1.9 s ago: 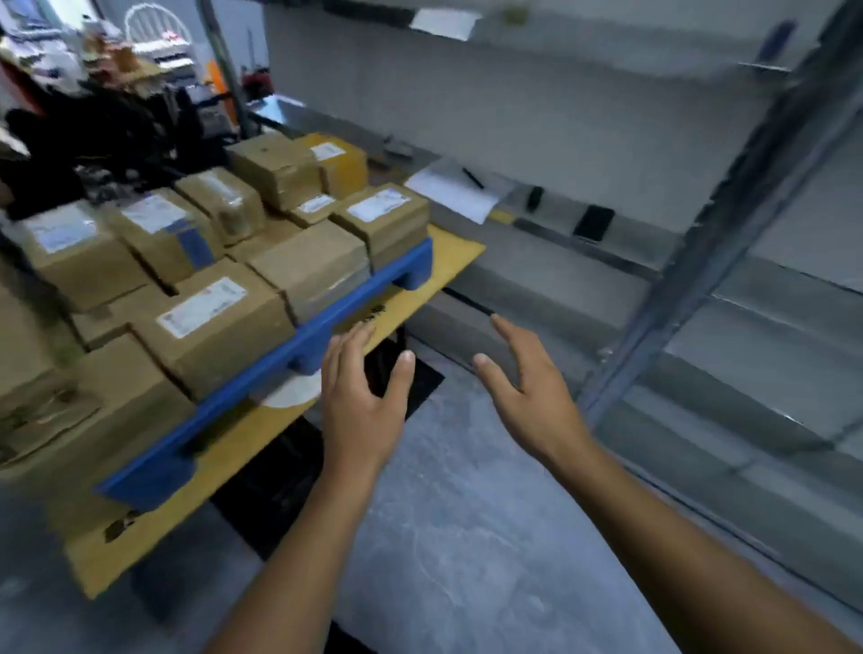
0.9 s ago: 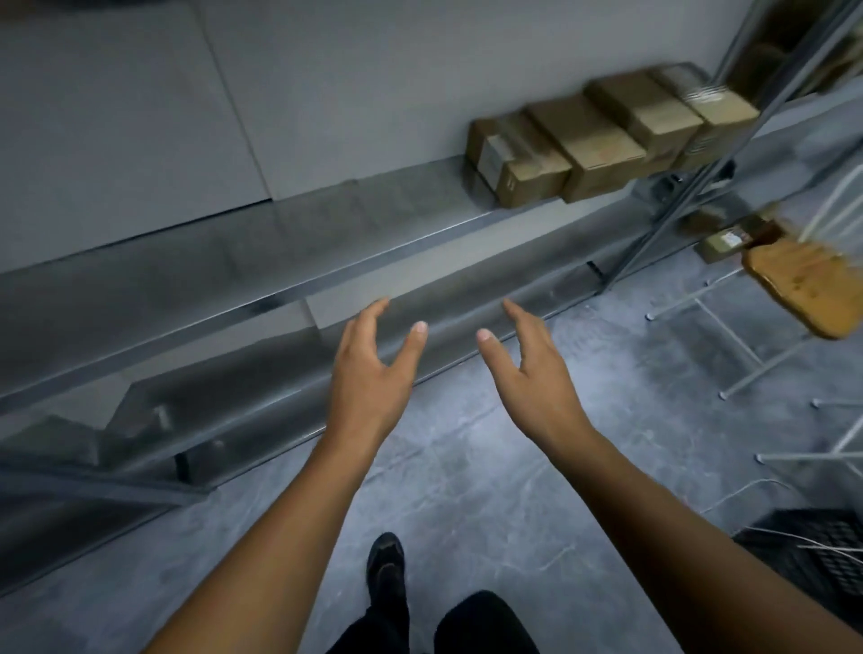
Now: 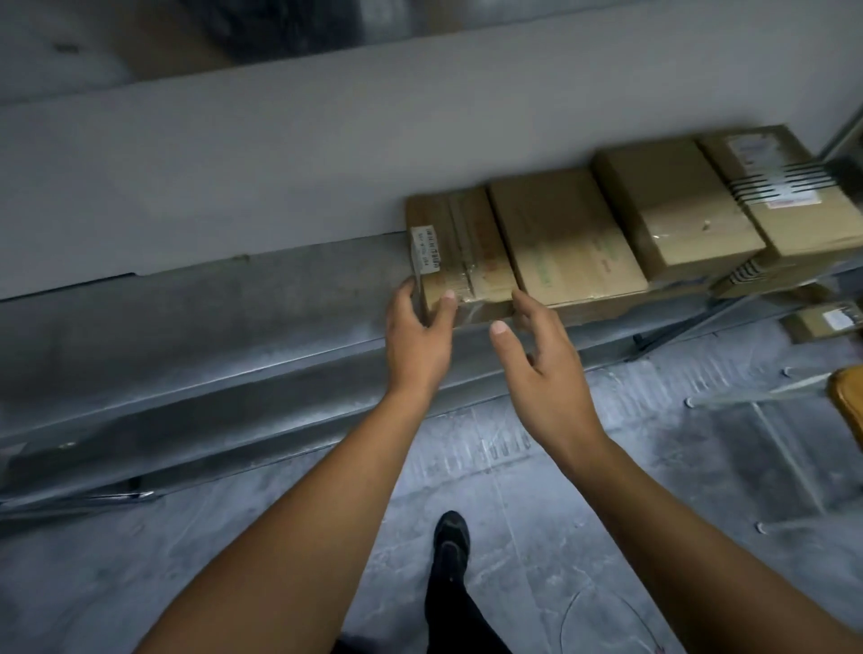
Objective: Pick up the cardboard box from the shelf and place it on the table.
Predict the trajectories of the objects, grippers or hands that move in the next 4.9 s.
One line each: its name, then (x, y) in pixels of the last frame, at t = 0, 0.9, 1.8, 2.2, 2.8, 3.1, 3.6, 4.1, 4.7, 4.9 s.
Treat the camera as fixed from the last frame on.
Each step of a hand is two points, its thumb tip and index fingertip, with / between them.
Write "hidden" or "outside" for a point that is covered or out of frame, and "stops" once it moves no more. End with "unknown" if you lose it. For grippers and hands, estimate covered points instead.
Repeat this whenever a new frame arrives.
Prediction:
small taped cardboard box with red print: (460, 253) (203, 402) hidden hidden hidden hidden hidden hidden hidden hidden
left hand: (449, 289)/(420, 275) (158, 454)/(141, 433) unknown
right hand: (500, 321)/(514, 285) (196, 422)/(224, 357) unknown

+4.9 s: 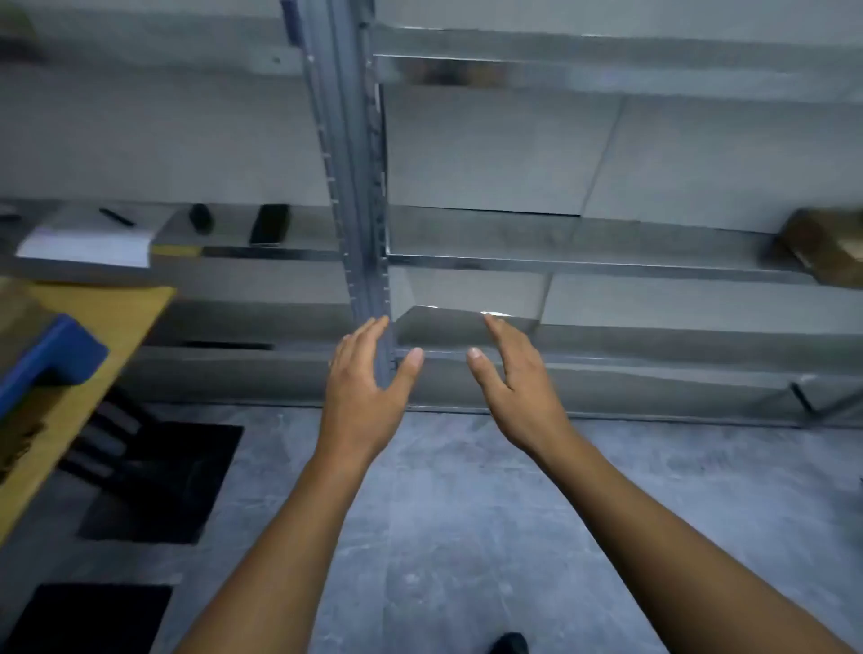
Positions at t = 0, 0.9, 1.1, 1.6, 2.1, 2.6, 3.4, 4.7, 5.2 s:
cardboard box with green and red printed tape: (828, 245) (828, 245) (828, 245) (852, 248) (852, 255) (757, 262) (379, 364) outside outside
left hand: (416, 348)/(387, 314) outside/(839, 241) outside outside/(848, 234) outside/(828, 230) (779, 258)/(740, 252) (386, 394)/(331, 411) outside outside
right hand: (472, 349)/(487, 314) outside outside outside outside (816, 251)/(808, 237) (418, 346)/(387, 303) outside outside

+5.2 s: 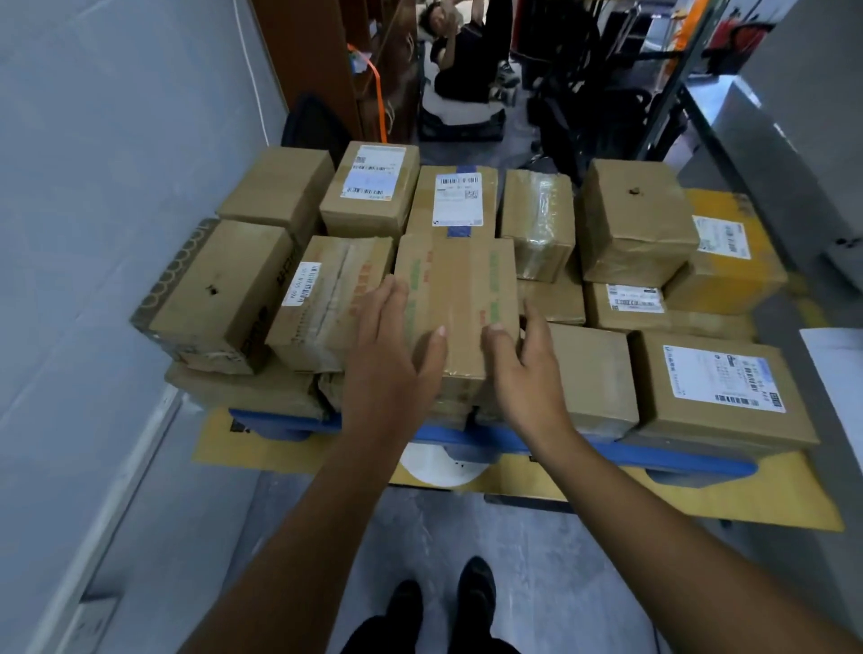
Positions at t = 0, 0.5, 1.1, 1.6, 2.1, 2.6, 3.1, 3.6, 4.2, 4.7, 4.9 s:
cardboard box with green and red printed tape: (456, 310) (438, 312) stops
left hand: (435, 326)/(394, 281) (557, 444)/(536, 376) unknown
right hand: (494, 322)/(508, 291) (645, 484)/(682, 435) unknown

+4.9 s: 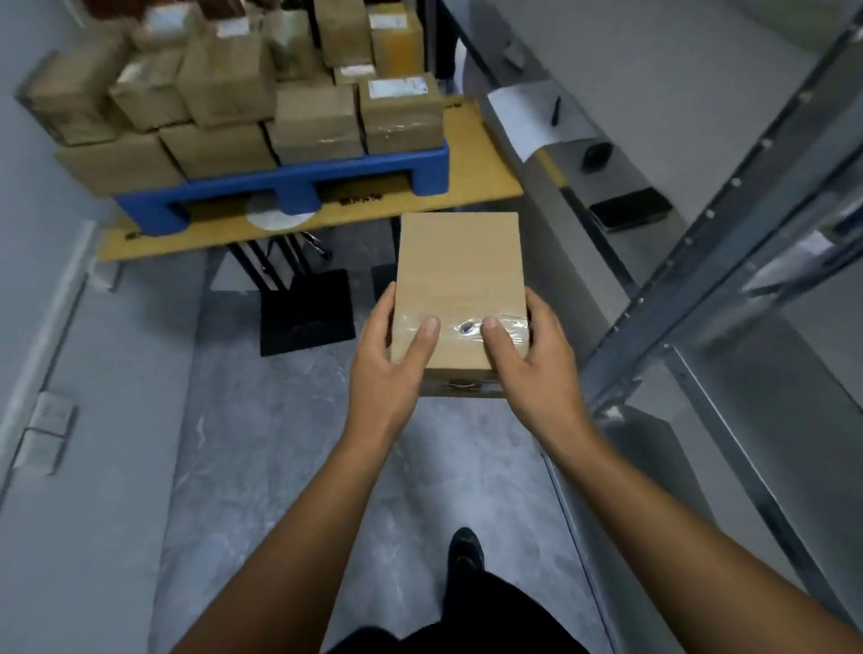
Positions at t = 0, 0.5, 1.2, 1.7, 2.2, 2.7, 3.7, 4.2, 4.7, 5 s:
plain cardboard box with clear tape and small hole: (460, 297) (353, 127) (315, 47) (308, 58) (307, 60) (299, 70) stops
left hand: (433, 314)/(399, 277) (327, 119)/(300, 113) (286, 19)/(270, 6) (281, 27)/(272, 39) (281, 32)/(258, 26) (290, 22)/(284, 9) outside unknown
right hand: (490, 318)/(507, 282) (370, 119)/(379, 98) (324, 26)/(332, 20) (315, 32)/(321, 22) (314, 38)/(324, 28) (345, 39)/(369, 34) outside unknown

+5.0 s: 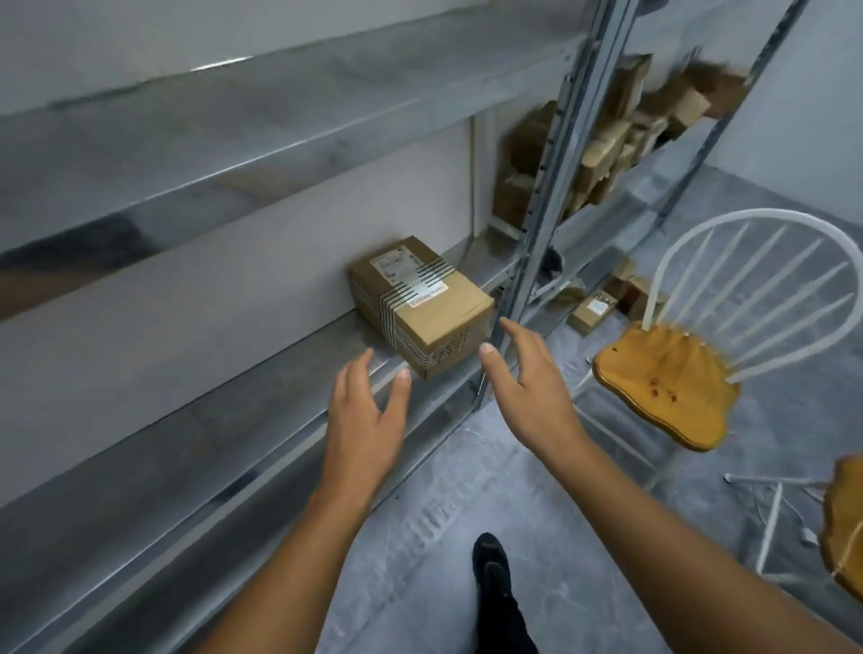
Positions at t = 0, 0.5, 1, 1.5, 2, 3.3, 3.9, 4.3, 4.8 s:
cardboard box with green striped tape and label: (421, 303) (418, 289) (329, 364) outside hidden hidden hidden hidden hidden
left hand: (402, 368)/(373, 342) (430, 293)/(393, 292) (332, 385)/(274, 374) outside unknown
right hand: (484, 342)/(498, 313) (457, 268)/(461, 258) (365, 371)/(363, 328) outside unknown

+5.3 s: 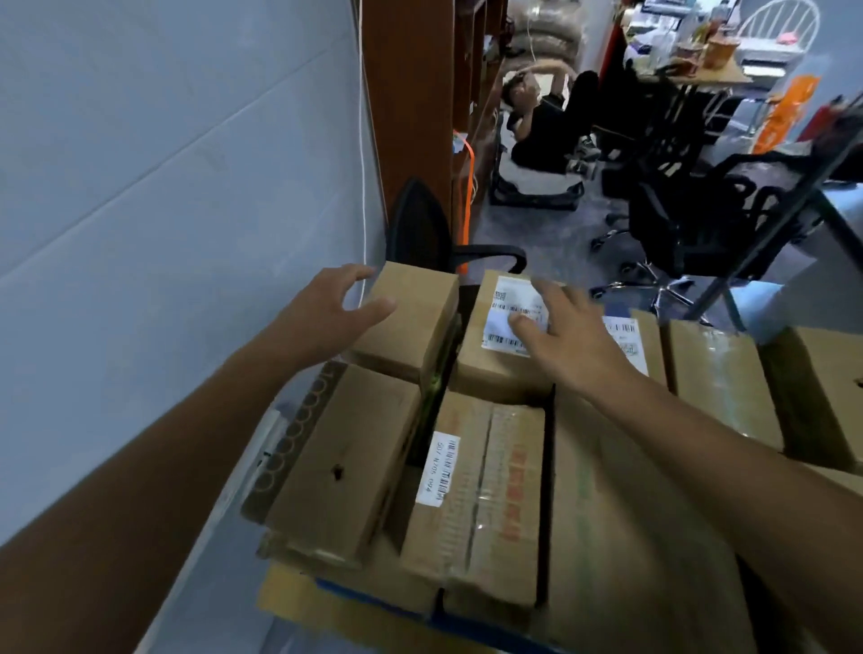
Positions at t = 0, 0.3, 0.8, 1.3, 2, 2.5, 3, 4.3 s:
left hand: (395, 297)/(373, 265) (416, 308)/(402, 277) (443, 303)/(433, 265) (678, 358)/(671, 319) (730, 354)/(699, 322) outside/(841, 342) outside/(829, 348) outside/(849, 547)
right hand: (516, 312)/(532, 279) (497, 326)/(519, 290) (556, 332)/(580, 301) (705, 365)/(726, 336) (747, 365)/(757, 329) outside outside outside

